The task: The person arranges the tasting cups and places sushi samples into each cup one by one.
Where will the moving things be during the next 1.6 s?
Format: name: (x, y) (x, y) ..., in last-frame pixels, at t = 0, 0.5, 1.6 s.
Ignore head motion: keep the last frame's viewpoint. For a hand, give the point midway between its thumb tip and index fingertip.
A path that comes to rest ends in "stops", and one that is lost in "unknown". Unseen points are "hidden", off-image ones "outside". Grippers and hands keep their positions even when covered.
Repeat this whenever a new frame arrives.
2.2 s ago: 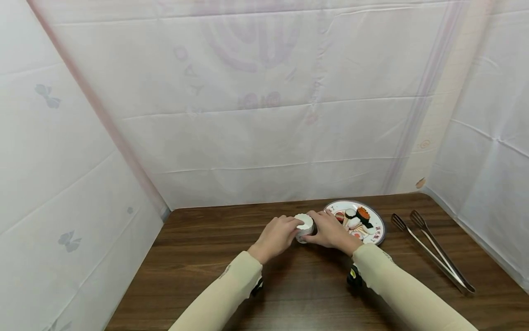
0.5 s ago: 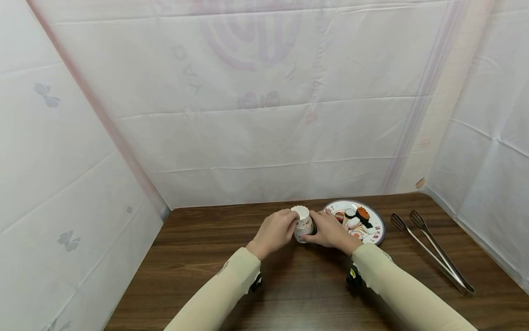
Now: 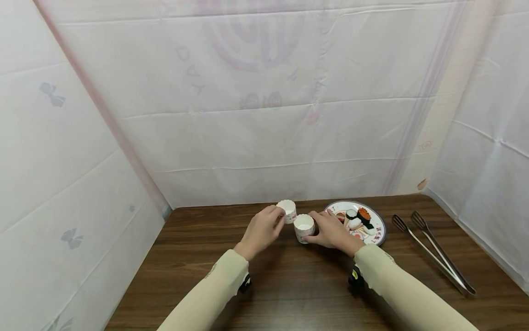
white patterned paper cup: (287, 211) (268, 216) (224, 226)
left hand: (278, 218) (260, 223) (217, 232)

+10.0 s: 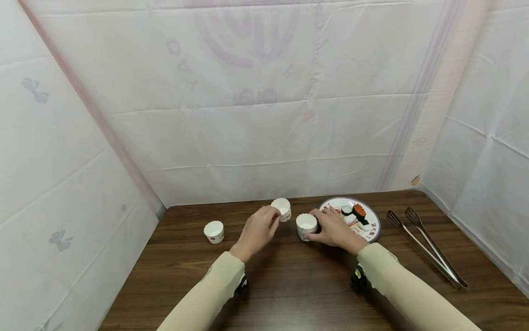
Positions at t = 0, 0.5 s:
white patterned paper cup: (281, 209) (266, 214)
left hand: (273, 218) (258, 223)

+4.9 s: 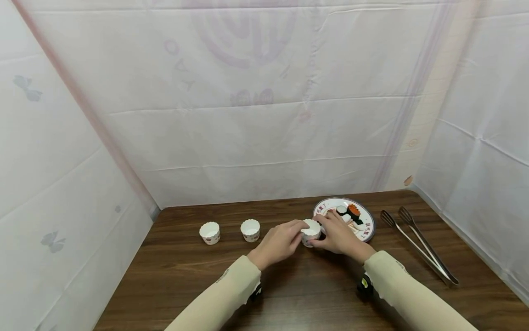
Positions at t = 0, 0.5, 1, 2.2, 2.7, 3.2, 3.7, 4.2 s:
white patterned paper cup: (311, 230) (312, 231) (312, 231) (311, 228) (301, 216) (292, 216) (290, 220) (289, 224)
left hand: (300, 232) (303, 237) (303, 239) (300, 234) (292, 225) (284, 224) (282, 227) (281, 229)

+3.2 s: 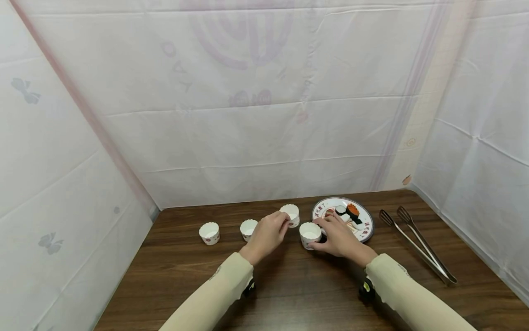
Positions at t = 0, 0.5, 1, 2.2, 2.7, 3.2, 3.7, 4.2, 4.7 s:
white patterned paper cup: (290, 215) (289, 219) (288, 223) stops
stack of white paper cups: (310, 235) (312, 238) (315, 240) (320, 244) (321, 244) (325, 247) (327, 250) stops
left hand: (283, 224) (281, 227) (280, 229) (281, 233) (289, 229) (303, 236) (315, 244) (320, 253) (320, 255)
right hand: (305, 234) (307, 237) (309, 239) (314, 242) (316, 244) (319, 247) (321, 249) stops

